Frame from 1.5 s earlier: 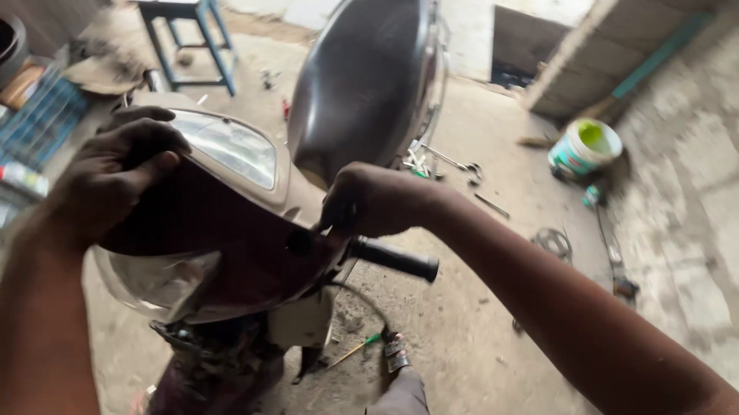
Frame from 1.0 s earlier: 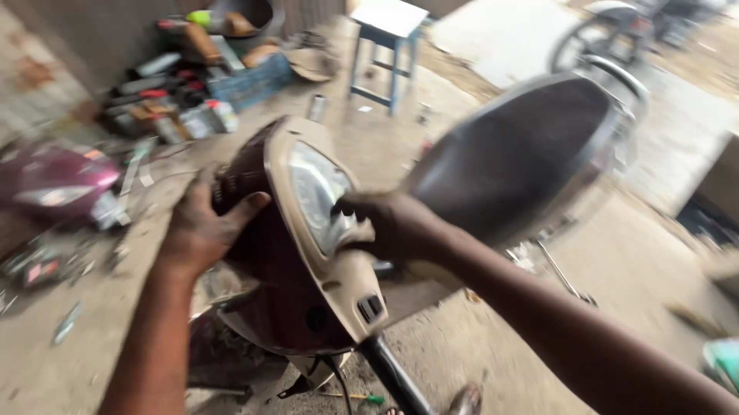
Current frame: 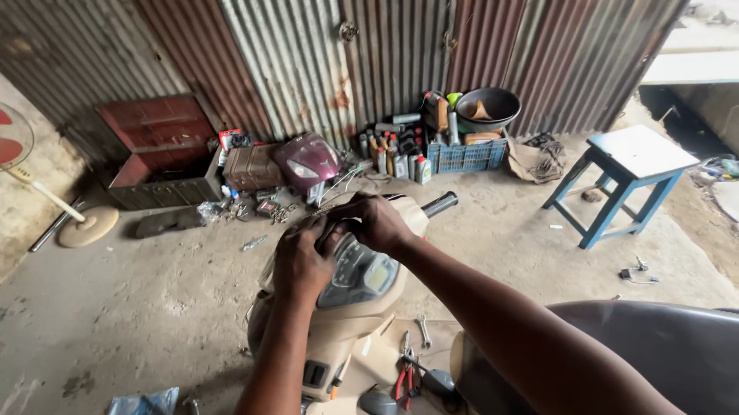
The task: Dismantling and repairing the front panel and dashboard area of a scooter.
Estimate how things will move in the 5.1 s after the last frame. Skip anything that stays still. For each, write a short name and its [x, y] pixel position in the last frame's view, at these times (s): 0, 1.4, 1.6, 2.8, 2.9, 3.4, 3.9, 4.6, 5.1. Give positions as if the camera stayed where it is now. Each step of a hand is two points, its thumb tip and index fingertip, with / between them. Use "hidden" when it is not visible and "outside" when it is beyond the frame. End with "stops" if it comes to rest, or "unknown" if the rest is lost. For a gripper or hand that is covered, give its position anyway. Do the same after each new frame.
maroon headlight cowl: [314, 236] [313, 221] [313, 223] [284, 271] [282, 273] [281, 274] [287, 267] [297, 260] [310, 243]
left hand: [339, 231]/[325, 222] [321, 234]/[312, 222] [322, 234]/[311, 223] [242, 352]/[230, 363] [242, 355]/[229, 365] [263, 322]/[253, 321] [276, 255]/[262, 289] [289, 242]/[279, 250] [336, 262]/[313, 225]
right hand: [338, 228]/[331, 217] [390, 211]/[380, 207] [392, 212]/[380, 207] [391, 220]/[384, 215] [390, 220]/[383, 215] [386, 221]/[387, 220] [384, 222]/[383, 219] [385, 220]/[388, 222] [379, 218]/[382, 221]

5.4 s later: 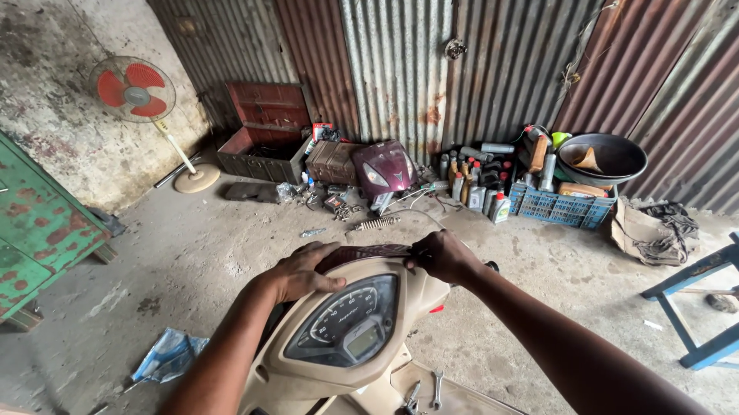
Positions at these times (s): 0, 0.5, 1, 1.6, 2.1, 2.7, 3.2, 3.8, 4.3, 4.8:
maroon headlight cowl: [326, 264] [308, 282] [322, 268] [323, 268] [293, 290] [278, 299] [258, 314] [233, 328] [256, 352] [256, 352]
left hand: [344, 289]/[336, 241] [335, 256]/[342, 253] [334, 245]/[332, 247] [333, 253]/[334, 250] [288, 333]/[268, 298] [240, 390]/[234, 370] [225, 392]/[219, 374] [227, 409]/[209, 380] unknown
right hand: [405, 261]/[411, 266] [343, 278]/[334, 257] [335, 279]/[331, 265] [353, 269]/[343, 250] [414, 261]/[413, 254] [414, 258]/[414, 255] [431, 309]/[442, 282] [470, 410]/[472, 387] unknown

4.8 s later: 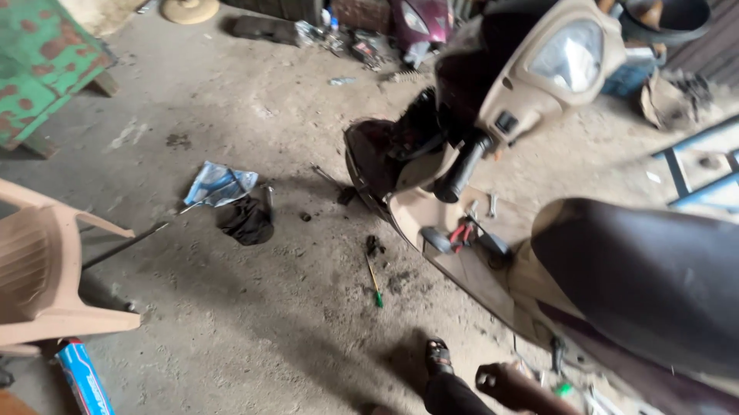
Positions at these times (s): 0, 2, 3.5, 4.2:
yellow and green screwdriver: hidden [532, 400] [422, 302] [438, 280]
left hand: outside/[401, 408] [392, 374]/[388, 372] [396, 323]/[392, 322] [430, 230]/[417, 226]
right hand: [480, 386]/[479, 384] [503, 405]/[521, 401] [427, 314]/[426, 303] [435, 284]/[446, 289]

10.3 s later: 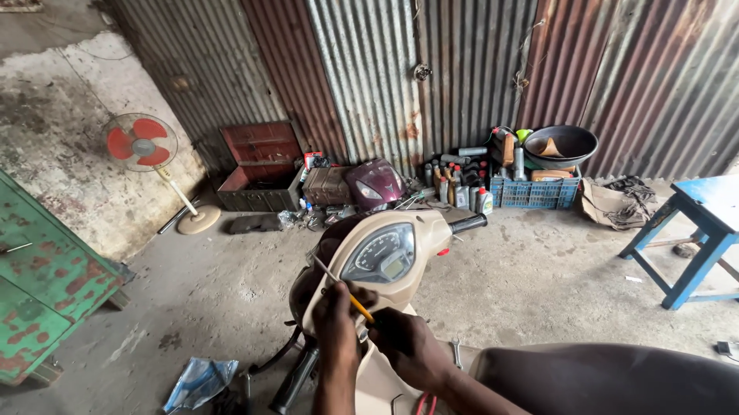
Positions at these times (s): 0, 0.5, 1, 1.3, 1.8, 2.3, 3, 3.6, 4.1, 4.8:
yellow and green screwdriver: [360, 308] [346, 301] [336, 303] [344, 305] [368, 319] [368, 324] [368, 317] [366, 316] [369, 309] [369, 305]
left hand: [337, 282]/[351, 282] [353, 313]/[350, 300] [346, 313]/[345, 298] [355, 315]/[360, 306] [364, 319]/[382, 296] [323, 301]/[313, 299] [322, 294]/[315, 294] [321, 286]/[311, 281] stops
right hand: [371, 334]/[376, 333] [395, 313]/[392, 303] [397, 322]/[388, 310] [393, 329]/[385, 298] [387, 339]/[387, 340] [380, 344]/[388, 347] [383, 334]/[400, 337] [376, 322]/[387, 351] [377, 327]/[397, 326] [380, 327]/[400, 320]

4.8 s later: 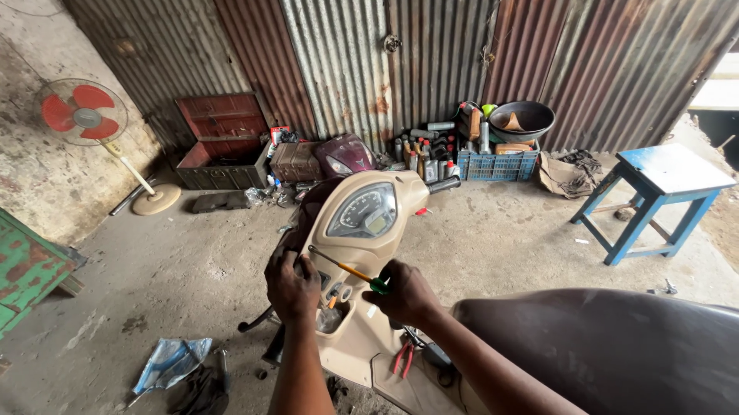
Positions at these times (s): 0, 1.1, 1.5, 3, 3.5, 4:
right hand: [366, 292]/[385, 285] [372, 286]/[388, 288] [379, 284]/[393, 278] stops

